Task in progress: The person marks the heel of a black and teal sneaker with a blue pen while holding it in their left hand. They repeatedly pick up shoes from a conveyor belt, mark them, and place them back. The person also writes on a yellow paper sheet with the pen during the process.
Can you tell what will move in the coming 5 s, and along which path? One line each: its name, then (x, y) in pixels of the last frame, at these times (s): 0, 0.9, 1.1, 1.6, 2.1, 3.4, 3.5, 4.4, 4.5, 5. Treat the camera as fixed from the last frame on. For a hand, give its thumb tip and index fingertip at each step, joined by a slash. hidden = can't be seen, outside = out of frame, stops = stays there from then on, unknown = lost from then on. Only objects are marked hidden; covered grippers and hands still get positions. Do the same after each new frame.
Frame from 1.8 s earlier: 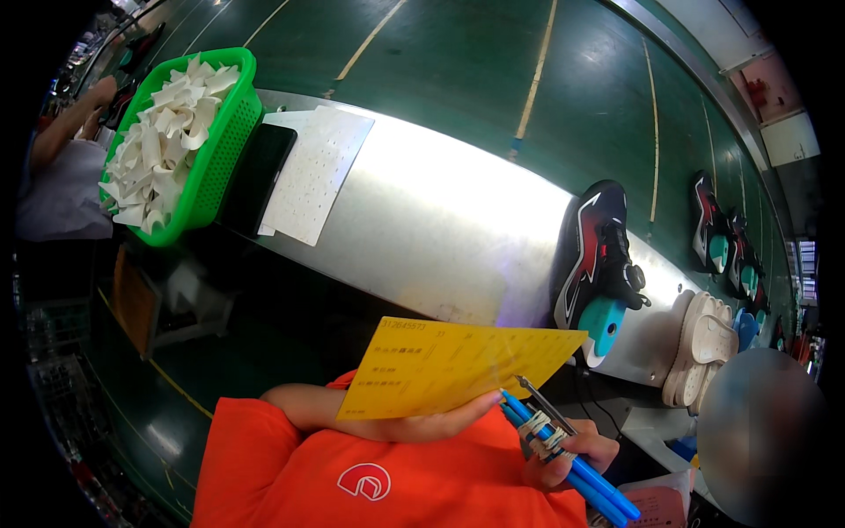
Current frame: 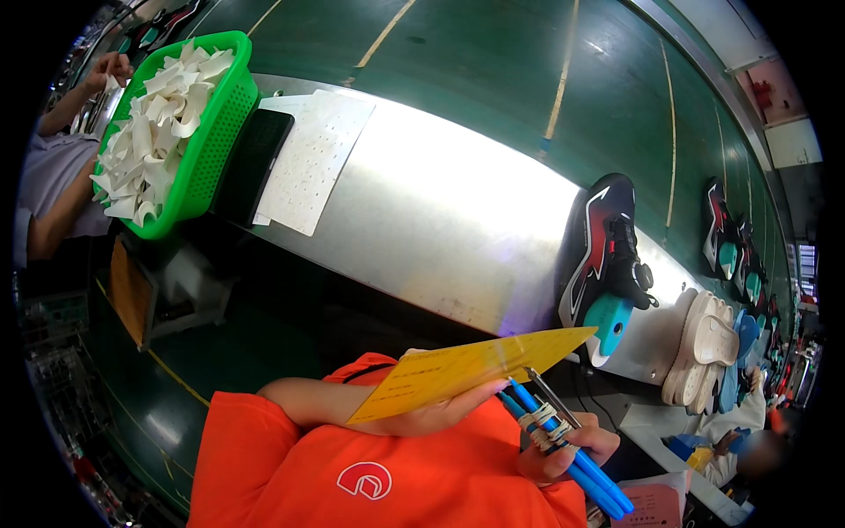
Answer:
yellow printed paper sheet: (465, 371) (449, 293) (433, 289) (430, 273) (430, 273) (430, 273) (430, 273) (430, 347) (433, 357) (441, 364)
bunch of rubber-banded blue pens: (562, 441) (599, 403) (586, 375) (564, 418) (555, 438) (558, 409) (570, 404) (589, 441) (589, 446) (569, 450)
left hand: (486, 404)/(507, 364) (466, 334)/(468, 320) (437, 314)/(439, 315) (493, 430)/(516, 379) (507, 459)/(537, 422) (498, 428)/(523, 383) (468, 411)/(484, 382) (441, 382)/(463, 364) (446, 390)/(466, 369) (458, 410)/(476, 386)
right hand: (554, 449)/(576, 433) (614, 395)/(600, 380) (614, 359)/(593, 350) (581, 427)/(570, 403) (567, 450)/(558, 423) (580, 412)/(571, 394) (597, 403)/(582, 387) (589, 446)/(590, 412) (583, 450)/(588, 417) (562, 460)/(575, 429)

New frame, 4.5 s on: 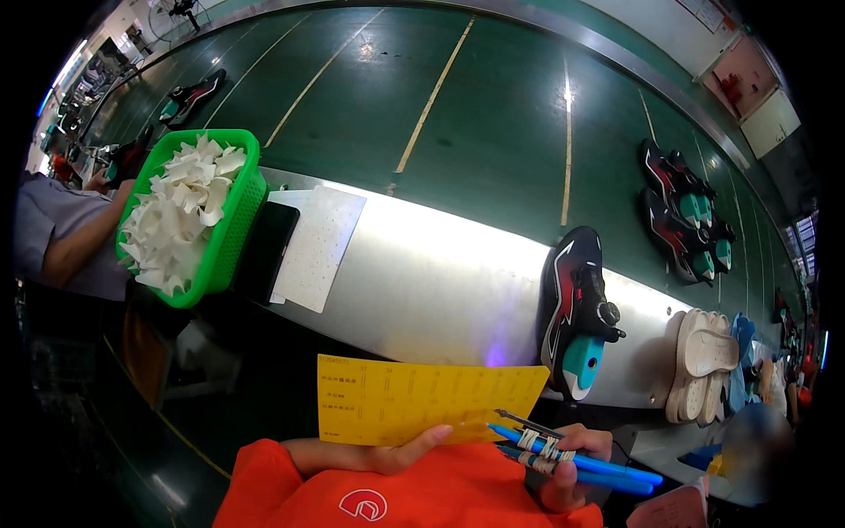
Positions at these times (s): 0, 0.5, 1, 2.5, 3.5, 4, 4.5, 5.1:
yellow printed paper sheet: (425, 401) (432, 406) (434, 404) (435, 415) (436, 413) (434, 408) (435, 407) (324, 282)
bunch of rubber-banded blue pens: (570, 461) (556, 469) (552, 465) (553, 473) (548, 473) (546, 470) (546, 469) (589, 434)
left hand: (440, 429)/(458, 413) (452, 445)/(468, 426) (454, 448)/(471, 425) (448, 453)/(465, 427) (428, 454)/(459, 434) (451, 459)/(464, 428) (447, 455)/(462, 430) (310, 297)/(333, 319)
right hand: (562, 463)/(568, 438) (549, 477)/(560, 451) (545, 477)/(557, 453) (540, 481)/(561, 461) (529, 482)/(552, 460) (528, 479)/(551, 458) (523, 478)/(547, 457) (602, 433)/(600, 415)

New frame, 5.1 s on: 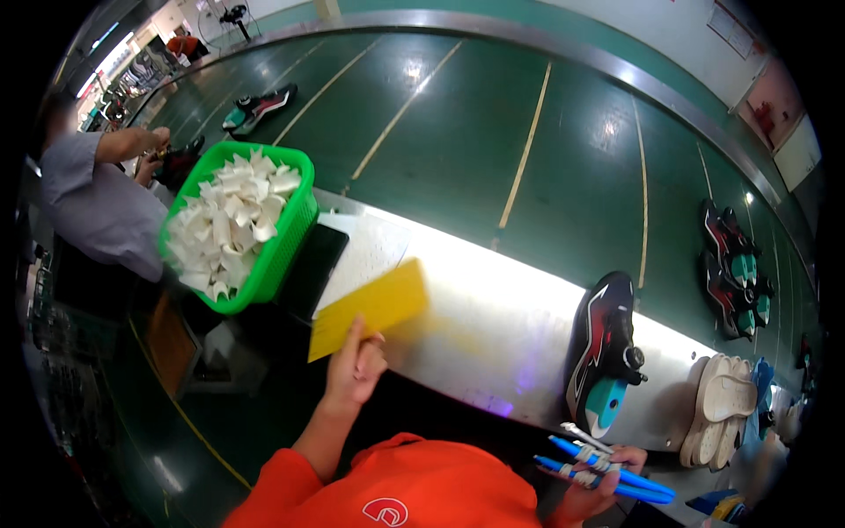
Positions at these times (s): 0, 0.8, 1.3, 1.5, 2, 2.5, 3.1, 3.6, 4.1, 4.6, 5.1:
yellow printed paper sheet: (370, 308) (317, 282) stops
bunch of rubber-banded blue pens: (602, 471) (653, 457) (670, 483) (672, 493) (671, 489) (659, 488) (673, 497) (678, 500) (677, 503) (639, 456) (638, 451)
black, red and teal sneaker: (605, 354) (605, 354) (591, 363) (568, 420) (571, 422) (573, 424) (575, 430) (576, 433) (576, 428) (530, 343) (527, 355)
left hand: (353, 319)/(373, 342) (597, 288)/(577, 272) (629, 345)/(624, 300) (608, 426)/(638, 387) unknown
right hand: (614, 470)/(615, 453) (664, 457)/(667, 446) (674, 479)/(684, 475) (676, 499)/(690, 486) (673, 494)/(686, 486) (658, 489)/(677, 486) (679, 494)/(685, 496) (688, 502)/(684, 499) (686, 501)/(702, 497) (660, 447)/(646, 438) (657, 442)/(645, 436)

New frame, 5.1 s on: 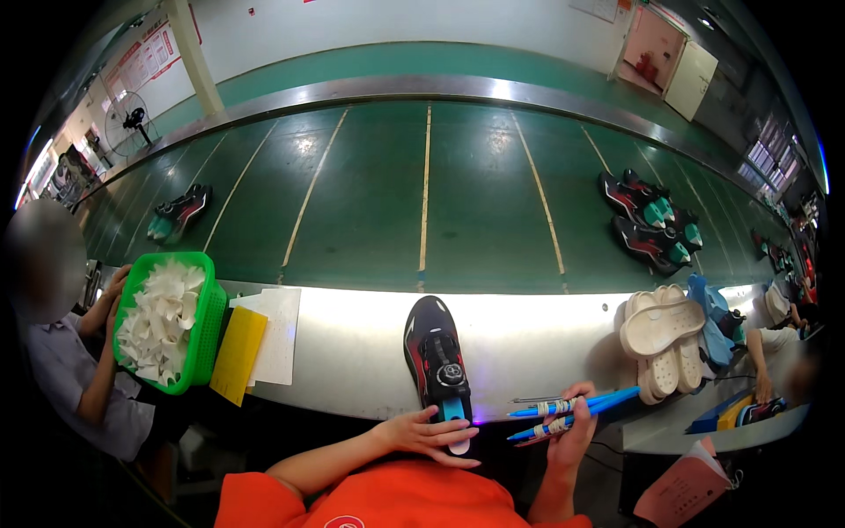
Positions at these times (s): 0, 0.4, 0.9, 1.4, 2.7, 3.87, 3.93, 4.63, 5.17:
bunch of rubber-banded blue pens: (568, 413) (597, 434) (567, 457) (564, 462) (566, 468) (545, 490) (547, 495) (597, 408) (585, 409)
black, red and teal sneaker: (438, 370) (447, 393) (445, 393) (445, 394) hidden (440, 390) (444, 392) (443, 384) (480, 357)
left hand: (452, 439)/(475, 454) (466, 442)/(478, 388) (464, 442)/(471, 384) (467, 449)/(470, 386) unknown
right hand: (583, 397)/(570, 398) (620, 428)/(603, 417) (583, 464)/(571, 440) (577, 470)/(566, 447) (571, 481)/(564, 454) (524, 509)/(538, 475) (520, 514)/(536, 478) (610, 397)/(599, 395) (594, 397)/(585, 397)

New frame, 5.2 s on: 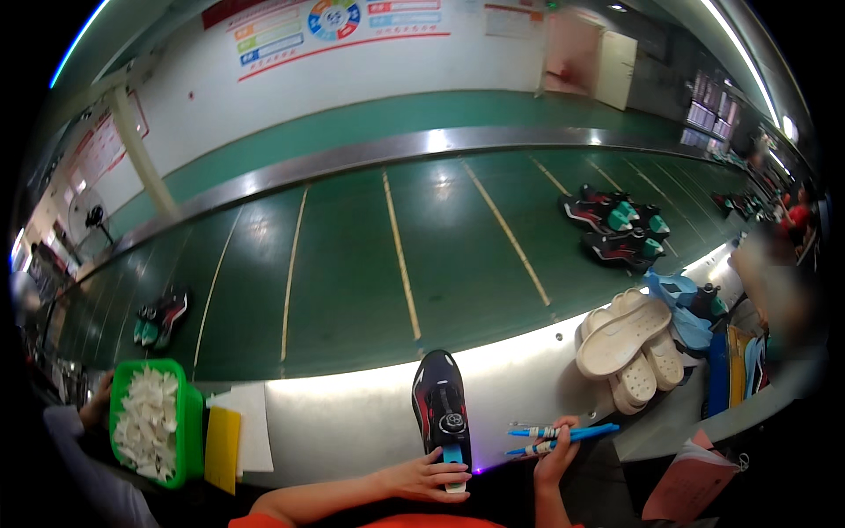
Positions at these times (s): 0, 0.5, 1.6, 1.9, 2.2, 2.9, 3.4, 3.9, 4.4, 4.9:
yellow printed paper sheet: (222, 449) (222, 449) (222, 449) (222, 449) (222, 449) (222, 449) (222, 449) (216, 450) (325, 462) (331, 465)
bunch of rubber-banded blue pens: (560, 438) (562, 453) (533, 421) (513, 421) (512, 417) (498, 401) (503, 417) (497, 415) (477, 418) (485, 418)
black, red and teal sneaker: (441, 416) (476, 374) (487, 274) stops
left hand: (445, 494)/(465, 494) (493, 453)/(507, 430) (382, 507)/(380, 511) (333, 430)/(322, 403) (339, 427)/(317, 397) (338, 425)/(317, 396) (299, 428)/(282, 409) (231, 448)/(221, 434) (340, 480)/(340, 470) (369, 509)/(371, 511)
right hand: (565, 425)/(557, 427) (571, 446)/(556, 443) (528, 411)/(515, 412) (525, 407)/(514, 406) (531, 407)/(521, 404) (525, 409)/(518, 400) (504, 413)/(510, 399) (502, 411)/(502, 401) (496, 421)/(489, 401) (502, 404)/(492, 402)

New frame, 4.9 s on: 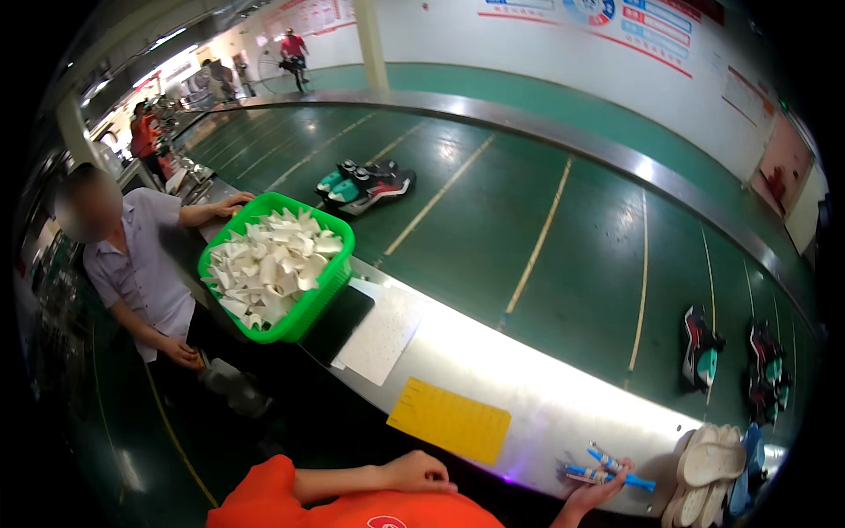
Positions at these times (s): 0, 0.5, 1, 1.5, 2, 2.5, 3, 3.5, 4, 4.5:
yellow printed paper sheet: (449, 421) (450, 449) (480, 461) (472, 474) (472, 473) (475, 470) stops
bunch of rubber-banded blue pens: (605, 470) (605, 474) outside outside outside outside stops
left hand: (448, 483)/(443, 483) (446, 457)/(456, 455) (479, 487)/(502, 477) (470, 505)/(491, 495) (469, 503)/(489, 492) (478, 501)/(494, 490) stops
right hand: (628, 468)/(621, 461) (625, 473)/(618, 468) outside/(591, 523) outside outside outside outside stops

